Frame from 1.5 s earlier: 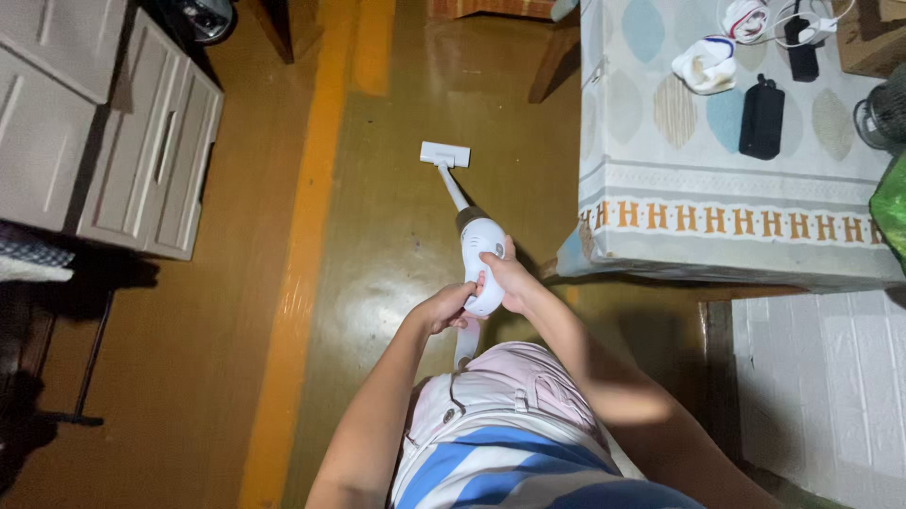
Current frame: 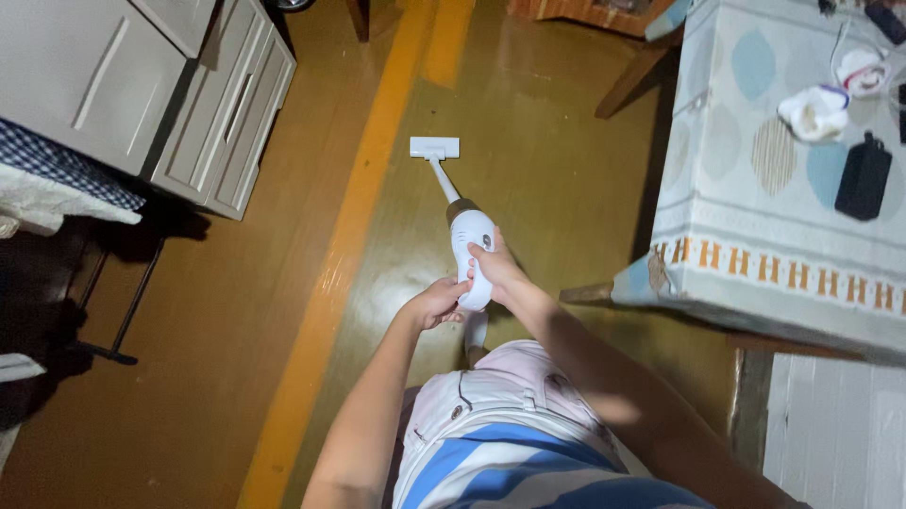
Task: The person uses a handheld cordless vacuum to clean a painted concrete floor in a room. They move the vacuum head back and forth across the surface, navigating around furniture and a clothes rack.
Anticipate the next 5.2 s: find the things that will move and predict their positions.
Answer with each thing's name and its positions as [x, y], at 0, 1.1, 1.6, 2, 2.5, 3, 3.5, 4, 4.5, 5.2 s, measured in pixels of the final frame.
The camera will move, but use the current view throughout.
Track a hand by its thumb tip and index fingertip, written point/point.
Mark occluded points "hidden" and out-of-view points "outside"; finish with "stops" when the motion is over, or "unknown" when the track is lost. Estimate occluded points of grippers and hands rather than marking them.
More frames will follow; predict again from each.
white cordless stick vacuum: [469, 229] [490, 269] [532, 374] [559, 364] [603, 261] [606, 230] [583, 249] [518, 277] [494, 222] [477, 143]
left hand: [473, 281]/[479, 291] [472, 314]/[477, 323] [510, 420]/[509, 435] [533, 405]/[535, 421] [579, 295]/[576, 313] [579, 272]/[576, 285] [568, 301]/[568, 313] [519, 338]/[525, 350] [504, 283]/[511, 295] [486, 197]/[493, 209]
right hand: [469, 247]/[497, 227] [484, 288]/[514, 277] [526, 397]/[555, 385] [550, 383]/[578, 374] [595, 277]/[625, 276] [597, 262]/[632, 242] [572, 282]/[607, 252] [517, 320]/[548, 275] [496, 263]/[523, 220] [480, 175]/[505, 143]

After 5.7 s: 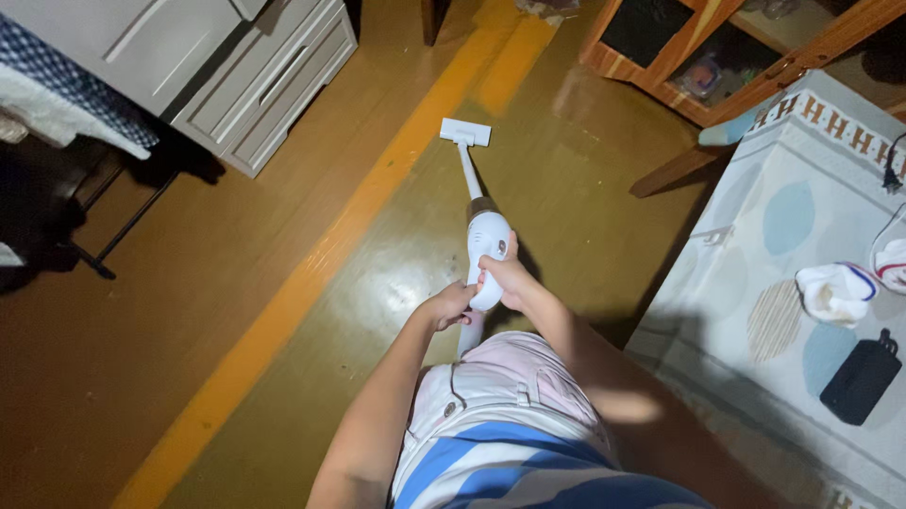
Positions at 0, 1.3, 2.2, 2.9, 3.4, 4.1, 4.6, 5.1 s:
white cordless stick vacuum: [487, 228] [376, 314] [373, 238] [332, 358] [315, 352] [309, 284] [332, 319] [345, 301]
left hand: [483, 282]/[485, 297] [406, 360]/[428, 377] [403, 292]/[415, 297] [366, 401]/[373, 421] [354, 392]/[358, 412] [344, 331]/[351, 337] [341, 367]/[355, 372] [354, 345]/[365, 363]
right hand: [479, 266]/[515, 233] [381, 362]/[394, 298] [385, 275]/[401, 228] [335, 415]/[364, 349] [321, 402]/[343, 336] [318, 318]/[339, 272] [336, 349]/[349, 323] [344, 337]/[372, 302]

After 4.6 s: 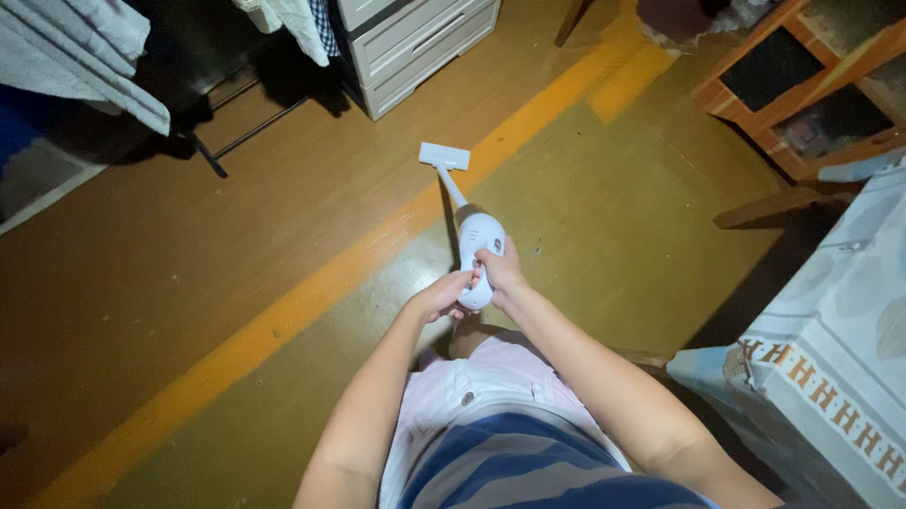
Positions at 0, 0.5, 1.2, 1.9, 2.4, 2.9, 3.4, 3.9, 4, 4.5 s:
white cordless stick vacuum: [478, 229] [490, 217] [526, 113] [521, 149] [523, 175] [563, 111] [584, 66] [588, 93] [588, 107] [589, 213]
left hand: [476, 274]/[485, 284] [485, 261]/[489, 281] [518, 159]/[523, 174] [502, 194]/[505, 210] [500, 223]/[503, 234] [544, 158]/[545, 173] [568, 114]/[569, 127] [574, 141]/[572, 156] [572, 154]/[572, 167] [567, 251]/[562, 268]
right hand: [478, 256]/[489, 239] [488, 246]/[513, 226] [523, 135]/[535, 122] [510, 173]/[540, 163] [510, 201]/[535, 191] [556, 136]/[569, 128] [582, 83]/[591, 76] [586, 114]/[596, 106] [584, 126]/[595, 119] [579, 236]/[602, 229]

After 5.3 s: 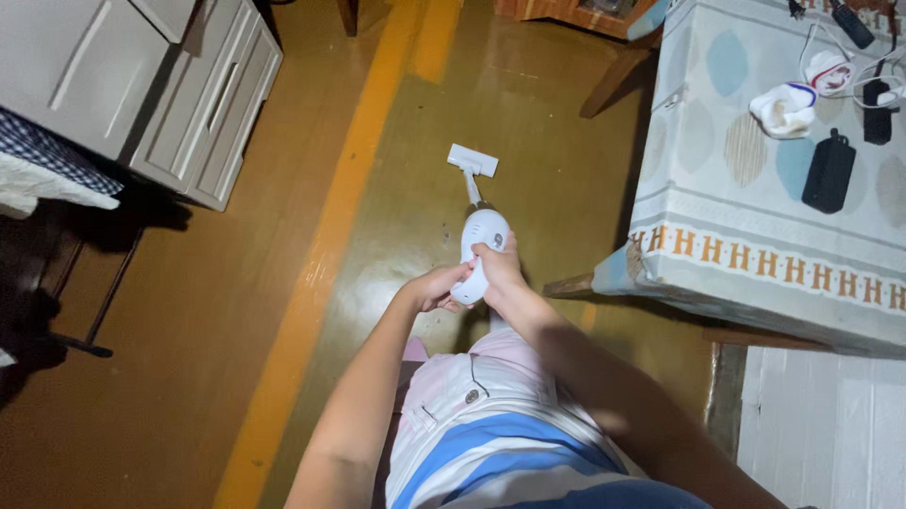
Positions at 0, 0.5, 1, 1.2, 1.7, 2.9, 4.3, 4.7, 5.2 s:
white cordless stick vacuum: [484, 225] [516, 204] [511, 225] [510, 261] [493, 383] [454, 280] outside [563, 489] [562, 400]
left hand: [474, 261]/[476, 286] [516, 250]/[516, 272] [508, 277]/[514, 291] [506, 314]/[510, 328] [503, 445]/[509, 457] [474, 334]/[482, 344] outside outside [558, 456]/[558, 464]
right hand: [474, 249]/[502, 228] [516, 234]/[542, 211] [512, 258]/[537, 229] [510, 296]/[538, 265] [499, 432]/[525, 382] [464, 313]/[480, 271] outside outside/[586, 491] [563, 446]/[593, 408]

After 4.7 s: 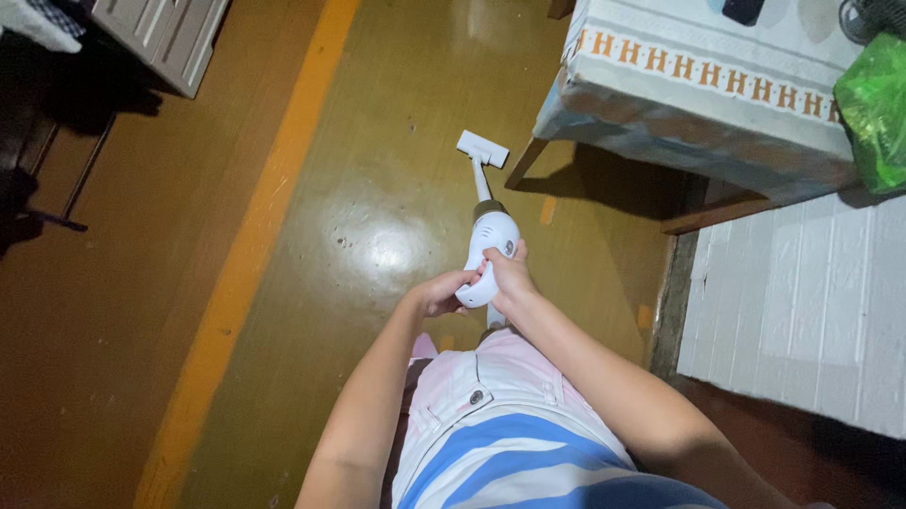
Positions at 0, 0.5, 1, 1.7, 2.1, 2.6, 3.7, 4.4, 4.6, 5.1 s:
white cordless stick vacuum: [494, 228] [503, 178] [500, 164] [497, 279] [478, 315] [446, 245] [483, 310] [572, 399] [583, 385] [599, 301]
left hand: [481, 277]/[484, 287] [496, 227]/[497, 240] [499, 212]/[503, 222] [505, 328]/[510, 349] [502, 362]/[501, 382] [469, 298]/[476, 310] [496, 355]/[502, 373] [563, 445]/[561, 463] [569, 426]/[564, 445] [583, 352]/[583, 363]
right hand: [484, 253]/[516, 236] [500, 210]/[531, 193] [500, 193]/[524, 173] [503, 318]/[524, 280] [491, 358]/[497, 318] [459, 279]/[475, 238] [493, 345]/[502, 319] [570, 435]/[595, 408] [579, 425]/[610, 399] [599, 338]/[623, 311]

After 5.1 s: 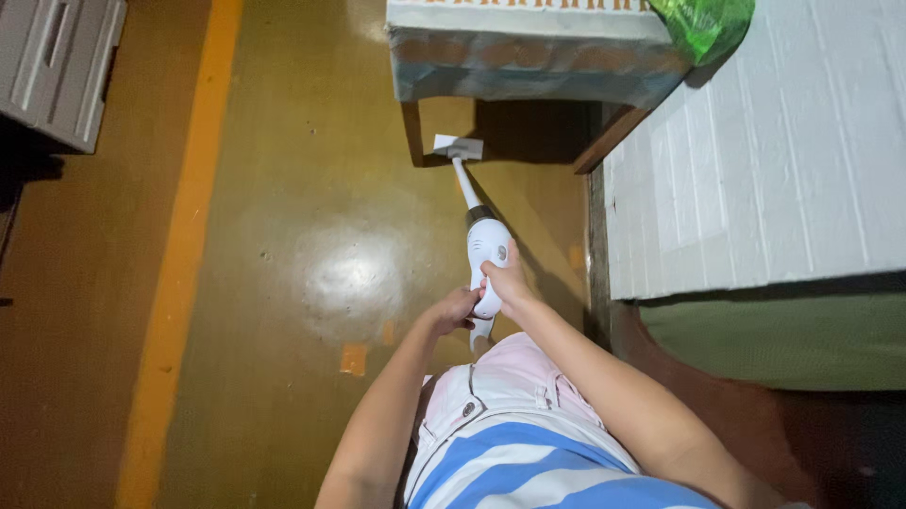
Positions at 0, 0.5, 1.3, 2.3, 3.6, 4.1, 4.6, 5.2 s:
white cordless stick vacuum: [486, 233] [506, 205] [546, 304] [595, 336] [586, 254] [538, 327] [476, 356] [427, 271]
left hand: [485, 289]/[490, 301] [504, 261]/[505, 270] [535, 360]/[537, 372] [574, 383]/[571, 402] [582, 309]/[582, 320] [545, 378]/[554, 398] [497, 395]/[513, 420] [447, 324]/[459, 333]
right hand: [483, 268]/[509, 237] [506, 237]/[526, 209] [541, 341]/[571, 315] [585, 372]/[620, 351] [587, 291]/[611, 260] [541, 371]/[558, 325] [485, 403]/[500, 346] [438, 307]/[456, 267]

